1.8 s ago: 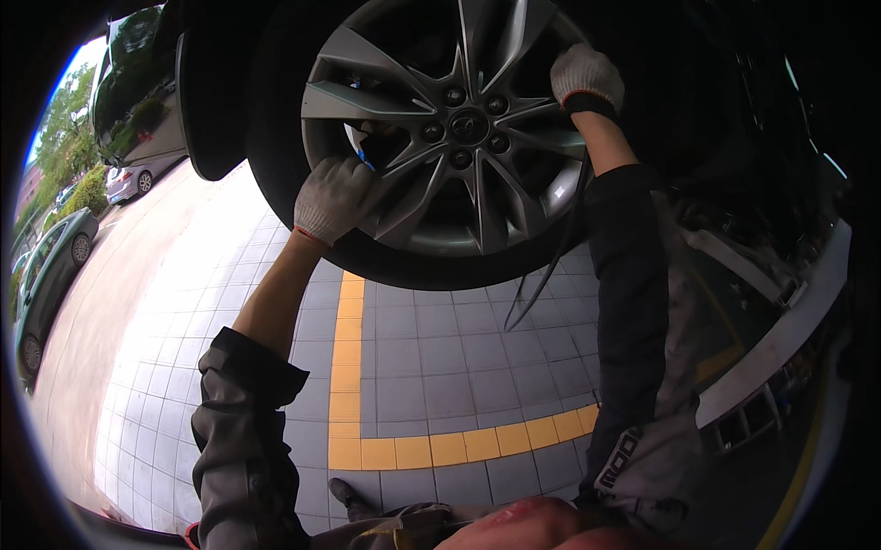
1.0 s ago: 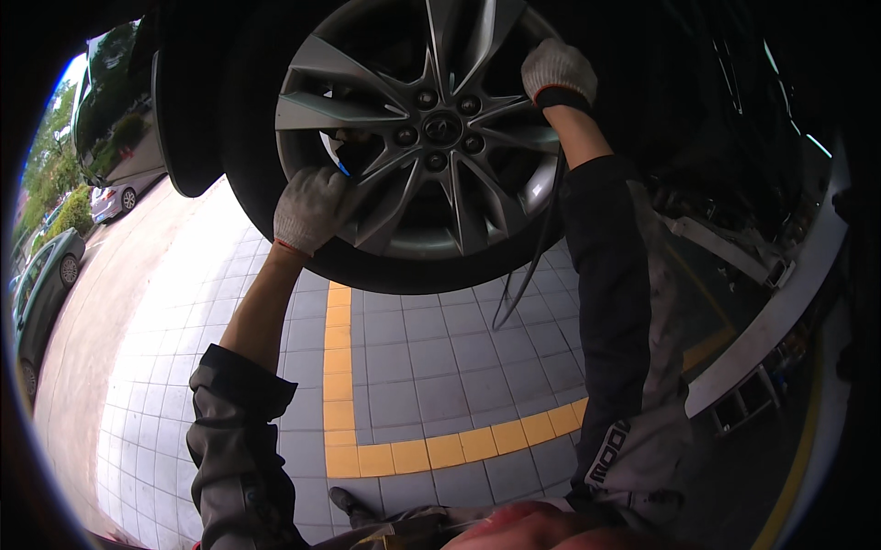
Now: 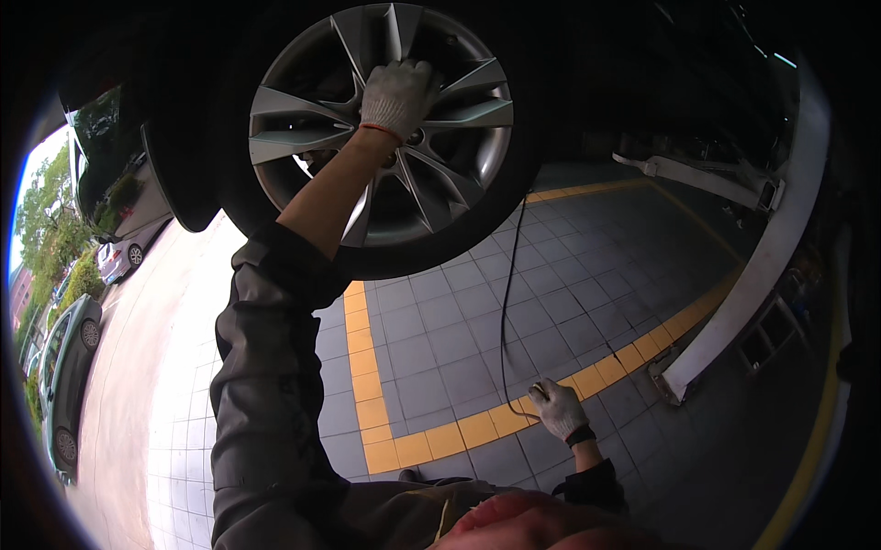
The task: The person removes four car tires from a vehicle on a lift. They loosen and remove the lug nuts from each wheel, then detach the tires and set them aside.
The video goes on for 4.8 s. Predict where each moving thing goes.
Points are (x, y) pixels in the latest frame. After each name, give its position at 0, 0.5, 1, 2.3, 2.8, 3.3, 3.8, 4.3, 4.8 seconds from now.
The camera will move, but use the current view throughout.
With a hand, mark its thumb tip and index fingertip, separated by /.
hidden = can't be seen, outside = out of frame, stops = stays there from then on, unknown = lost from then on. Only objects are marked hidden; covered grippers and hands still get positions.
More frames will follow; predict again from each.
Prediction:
black air hose with brass coupler: (504, 323) (542, 370) (528, 365) (527, 351) (526, 350) (525, 347) (525, 351) stops
left hand: (430, 84)/(415, 79) (447, 38)/(438, 39) (447, 38)/(442, 37) (448, 46)/(444, 48) (454, 43)/(450, 45) (455, 42)/(453, 35) (453, 40)/(449, 38) stops
right hand: (532, 389)/(539, 397) (597, 507)/(587, 514) (582, 487)/(575, 492) (571, 471)/(567, 482) (567, 475)/(564, 485) stops

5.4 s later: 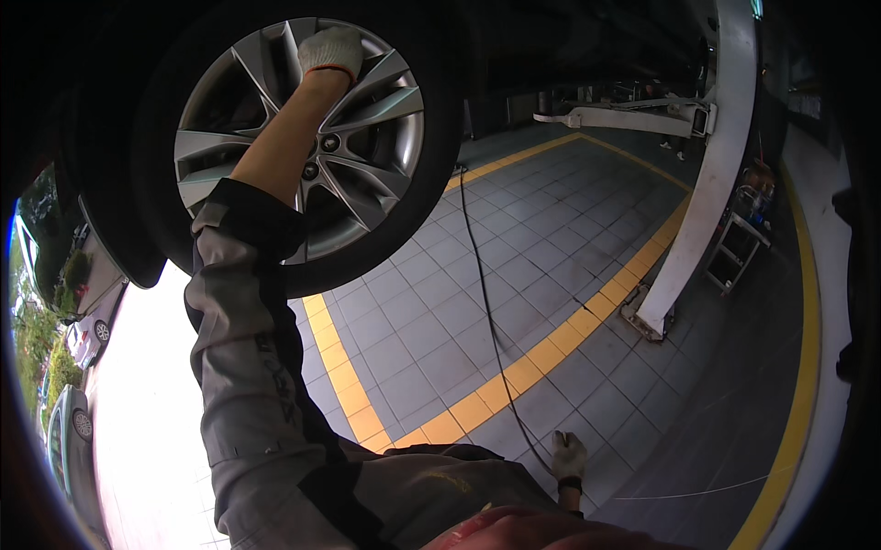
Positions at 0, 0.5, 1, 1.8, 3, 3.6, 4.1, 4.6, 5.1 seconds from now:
black air hose with brass coupler: (491, 330) (493, 330) (493, 329) (427, 371) (169, 343) (258, 288) (200, 241) (223, 218) (256, 184)
left hand: (351, 41)/(346, 41) (348, 38)/(345, 39) (350, 41)/(348, 37) (336, 408)/(334, 408) (249, 508)/(262, 510) (162, 421)/(168, 424) (183, 369)/(184, 370) (189, 291)/(191, 294) (224, 252)/(223, 254)
right hand: (559, 433)/(560, 444) (558, 433)/(560, 442) (557, 432)/(559, 443) (467, 403)/(481, 405) (167, 401)/(174, 400) (248, 393)/(254, 394) (192, 269)/(197, 273) (212, 237)/(215, 242) (241, 203)/(243, 208)

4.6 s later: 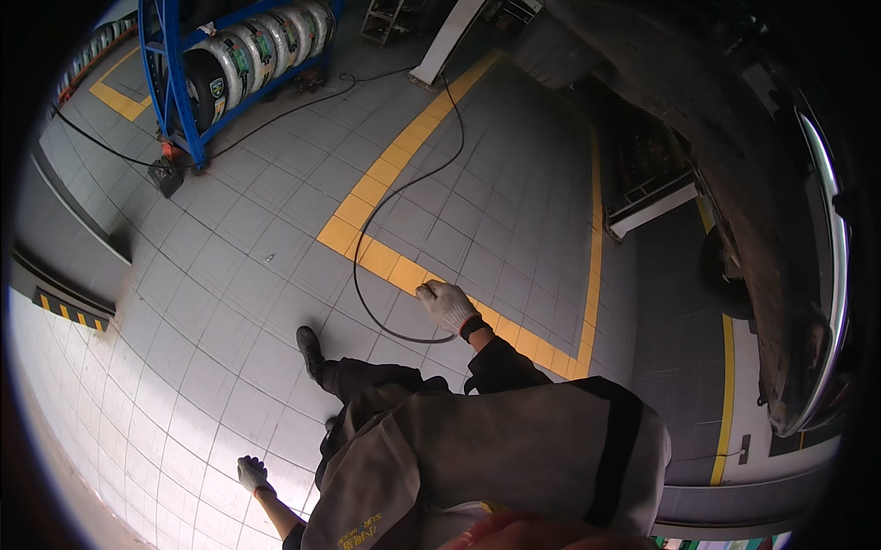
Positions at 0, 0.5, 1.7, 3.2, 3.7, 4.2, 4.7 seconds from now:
black air hose with brass coupler: (379, 206) (397, 94) (464, 71) (435, 118) stops
left hand: (241, 455)/(250, 455) (233, 291)/(237, 299) (565, 2)/outside (570, 4)/(570, 11) (570, 4)/(570, 7) (569, 2)/(566, 1) (568, 1)/(558, 6)
right hand: (418, 288)/(423, 298) (390, 151)/(393, 165) (459, 125)/(452, 134) (391, 172)/(381, 176) (388, 177)/(379, 183) (394, 177)/(385, 183) (398, 174)/(388, 180)

